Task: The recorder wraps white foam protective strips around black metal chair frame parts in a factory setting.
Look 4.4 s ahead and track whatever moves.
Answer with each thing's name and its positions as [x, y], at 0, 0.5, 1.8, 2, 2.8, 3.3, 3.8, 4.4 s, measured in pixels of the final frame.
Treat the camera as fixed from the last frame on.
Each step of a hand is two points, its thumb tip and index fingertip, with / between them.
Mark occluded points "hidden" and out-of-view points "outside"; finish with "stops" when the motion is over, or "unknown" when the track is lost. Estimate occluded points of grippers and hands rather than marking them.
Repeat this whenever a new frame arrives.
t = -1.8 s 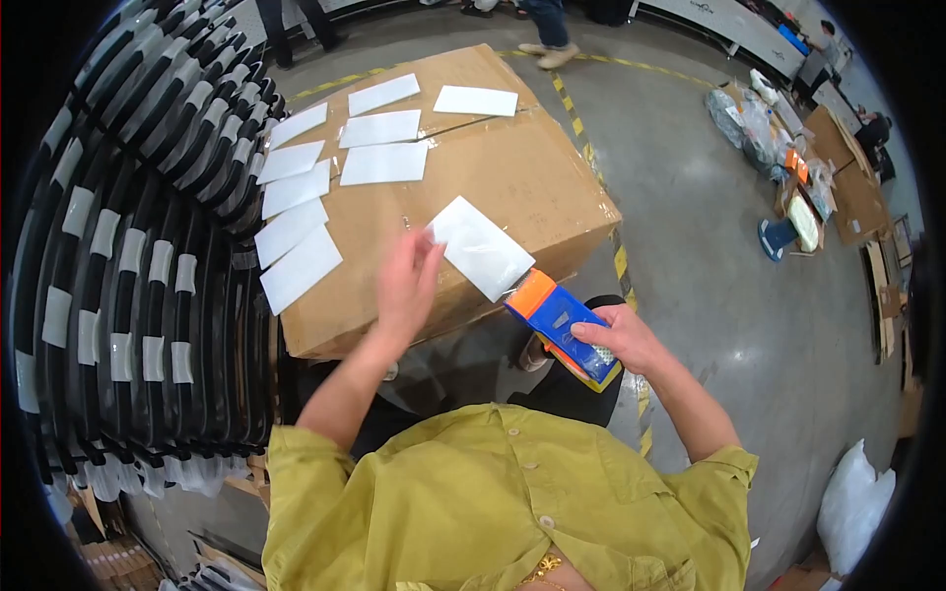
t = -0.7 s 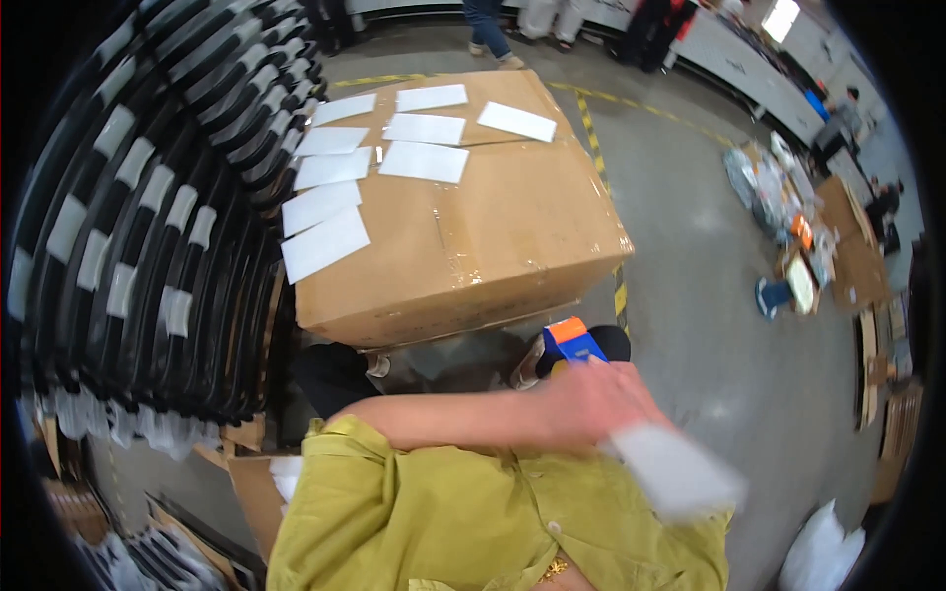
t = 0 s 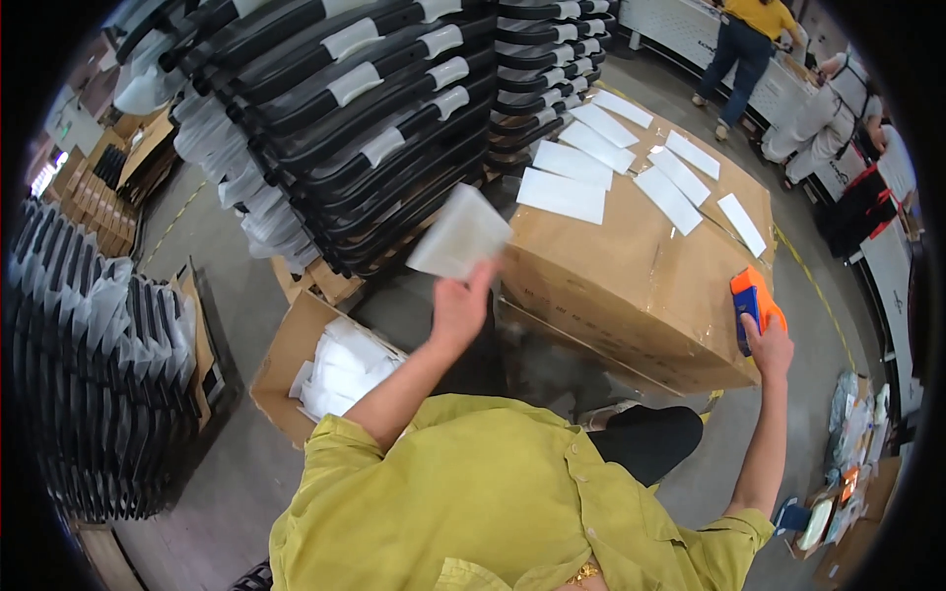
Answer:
blue and orange tape dispenser: [755, 307] [824, 353] [824, 353] [824, 353] [824, 353] [824, 353] [824, 353] hidden
large closed cardboard box: [643, 251] [643, 255] [726, 307] [717, 302] stops
white foam sheet: [461, 236] [502, 171] [634, 187] [581, 185] [455, 221] [460, 262] [444, 255] [506, 196]
blue plastic stool: hidden hidden [554, 408] [554, 408] [512, 434] [494, 444] [537, 473] hidden
left hand: [488, 265]/[494, 262] [524, 196]/[525, 197] [658, 220]/[661, 226] [603, 210]/[606, 216] [463, 254]/[479, 256] [469, 284]/[476, 290] [455, 274]/[462, 282] [487, 226]/[474, 201]
right hand: [746, 321]/[766, 330] [774, 386]/[765, 381] [822, 422]/[820, 422] [786, 416]/[780, 411] [509, 399]/[513, 396] [472, 477]/[468, 477] [500, 445]/[501, 450] [487, 199]/[482, 204]

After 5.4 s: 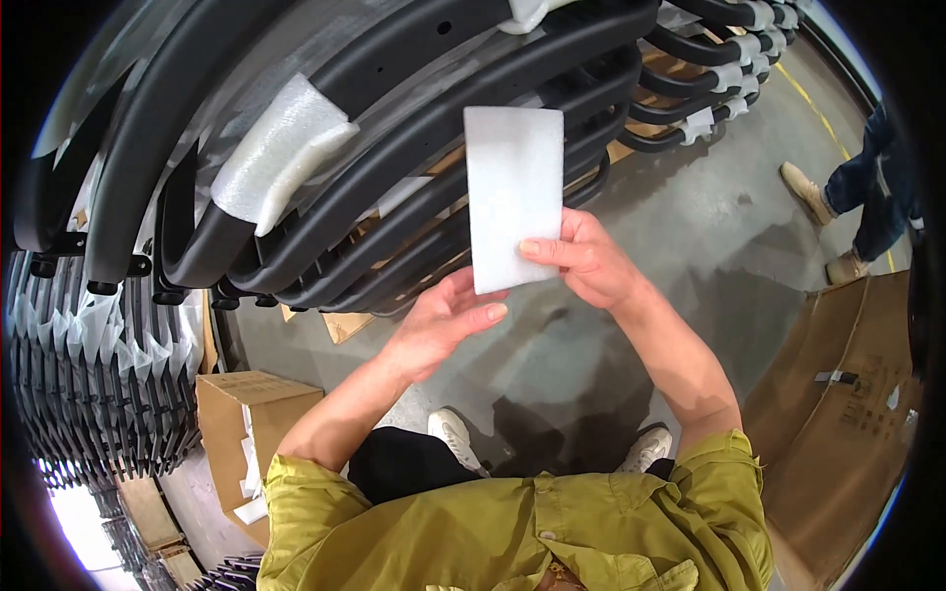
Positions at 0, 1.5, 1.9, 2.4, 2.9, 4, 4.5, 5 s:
white foam sheet: [514, 197] [407, 218] [399, 208] [387, 185] [375, 176] [357, 201] [397, 194] [354, 201]
left hand: [501, 308]/[500, 272] [334, 184]/[327, 178] [332, 197]/[324, 181] [386, 241]/[370, 227] [365, 217]/[344, 170] [326, 192]/[320, 159] [443, 328]/[446, 304] [445, 333]/[449, 310]
right hand: [529, 249]/[505, 230] [436, 248]/[428, 234] [443, 248]/[445, 252] [424, 257]/[430, 261] [374, 203]/[388, 227] [376, 170]/[362, 168] [444, 200]/[406, 148] [524, 249]/[510, 225]

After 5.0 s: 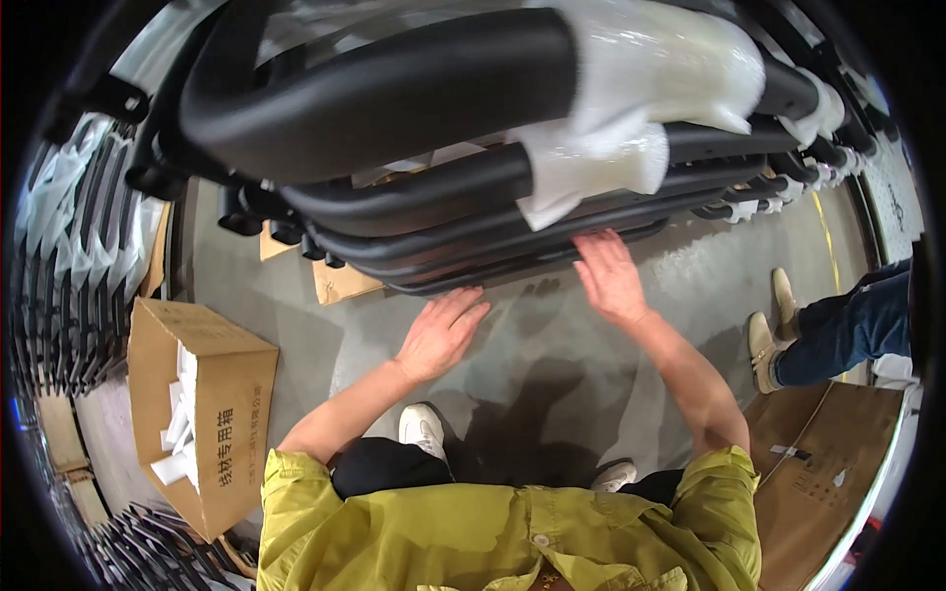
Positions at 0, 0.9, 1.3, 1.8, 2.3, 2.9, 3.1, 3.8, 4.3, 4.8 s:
white foam sheet: hidden hidden hidden hidden hidden hidden [538, 246] [520, 253] [571, 281] [655, 294]
left hand: [469, 328]/[484, 305] [474, 314]/[490, 291] [491, 306]/[507, 274] [475, 250]/[468, 230] [479, 252]/[469, 236] [489, 282]/[493, 267] [495, 281]/[498, 261] [506, 285]/[503, 265] [564, 292]/[571, 302] [669, 342]/[659, 323]
right hand: [582, 267]/[580, 238] [517, 211]/[520, 194] [559, 303]/[571, 274] [514, 207]/[518, 183] [484, 211]/[484, 187] [550, 284]/[545, 266] [561, 281]/[557, 260] [534, 243]/[532, 236] [593, 327]/[584, 323] [722, 358]/[706, 326]

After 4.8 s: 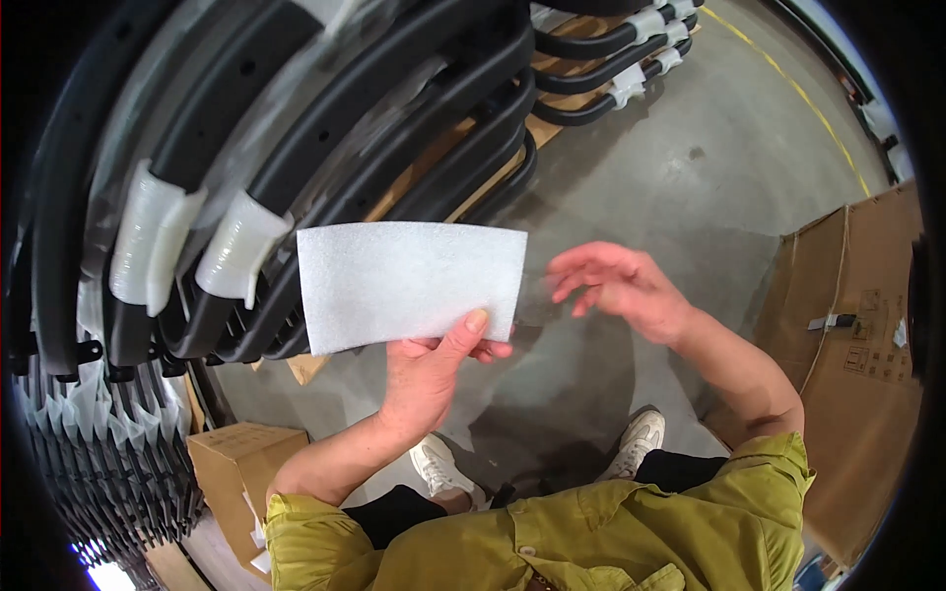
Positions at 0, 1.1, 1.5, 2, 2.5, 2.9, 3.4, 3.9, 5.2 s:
white foam sheet: [411, 284] [242, 186] [206, 217] [120, 260] [86, 200] [85, 174] [74, 181] [71, 210] [147, 257]
left hand: [476, 314]/[483, 293] [70, 207]/[89, 210] [69, 202]/[97, 186] [59, 235]/[44, 231] [94, 270]/[71, 263] [102, 234]/[63, 204] [86, 218]/[59, 217] unknown
right hand: [589, 289]/[560, 259] [302, 216]/[305, 224] [266, 235]/[279, 246] [179, 277]/[190, 277] [113, 239]/[154, 269] [84, 225]/[113, 264] [65, 136]/[99, 156] [76, 227]/[75, 171] unknown

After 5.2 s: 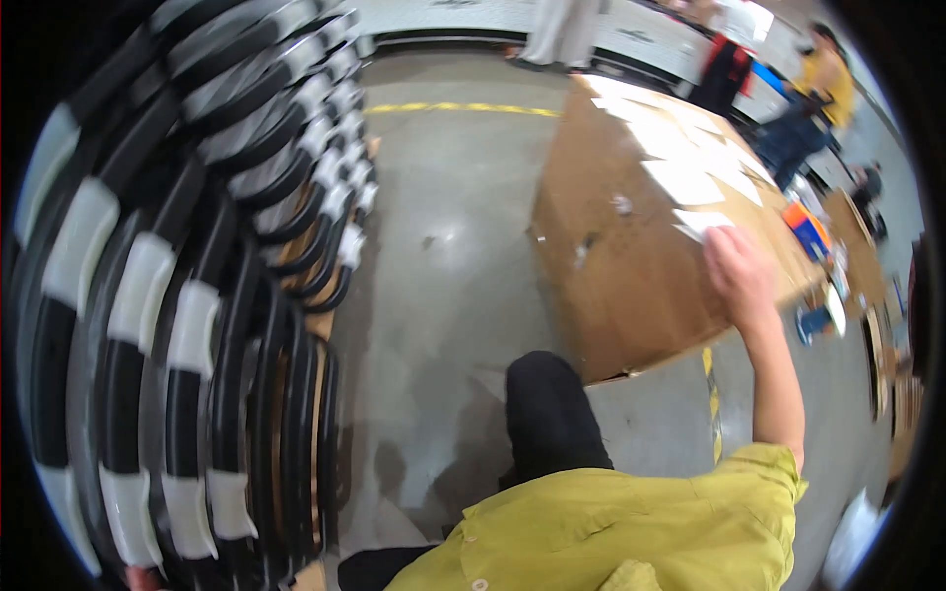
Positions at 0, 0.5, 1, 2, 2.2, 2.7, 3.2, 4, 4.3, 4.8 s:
white foam sheet: [702, 225] [319, 426] [286, 363] [257, 365] [235, 356] [238, 345] [231, 332] [234, 344] [240, 322] [241, 340]
white foam sheet: [683, 182] hidden hidden hidden hidden hidden hidden [661, 180] [678, 178] [352, 368]
left hand: outside/[152, 577] [329, 438]/[330, 429] [239, 383]/[226, 374] [230, 377]/[229, 362] [264, 388]/[259, 363] [241, 371]/[218, 343] [241, 367]/[222, 345] [226, 354]/[211, 351] [245, 321]/[225, 333] [236, 368]/[228, 341]
right hand: [710, 256]/[708, 237] [376, 381]/[348, 371] [318, 357]/[310, 360] [278, 386]/[283, 390] [264, 380]/[270, 387] [260, 376]/[271, 383] [236, 344]/[251, 363] [678, 213]/[673, 171] [687, 190]/[699, 187] [380, 358]/[375, 352]

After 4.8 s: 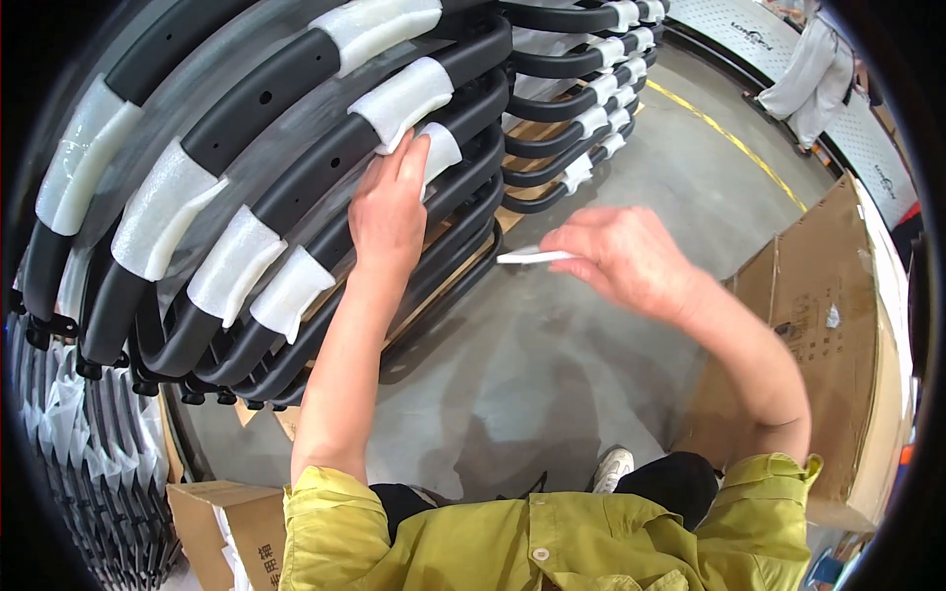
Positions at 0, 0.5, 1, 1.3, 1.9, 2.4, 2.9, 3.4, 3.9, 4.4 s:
white foam sheet: [438, 149] [417, 163] stops
white foam sheet: [535, 257] [443, 328] [373, 338] [358, 337] [340, 316] [332, 304] [321, 310] [299, 323] [328, 324] [342, 309]
white foam sheet: hidden hidden hidden hidden hidden hidden hidden [882, 261] [792, 259] [547, 272]
left hand: [409, 174]/[422, 142] [434, 327]/[438, 329] [314, 344]/[303, 326] [304, 317]/[288, 310] [337, 360]/[332, 350] [333, 339]/[316, 303] [306, 322]/[294, 308] [274, 319]/[271, 299] [294, 344]/[297, 317] [343, 330]/[325, 290]
right hand: [576, 267]/[575, 258] [513, 324]/[496, 304] [390, 334]/[384, 332] [374, 334]/[369, 329] [363, 336]/[370, 345] [329, 319]/[341, 345] [434, 286]/[453, 299] [882, 260]/[890, 251] unknown

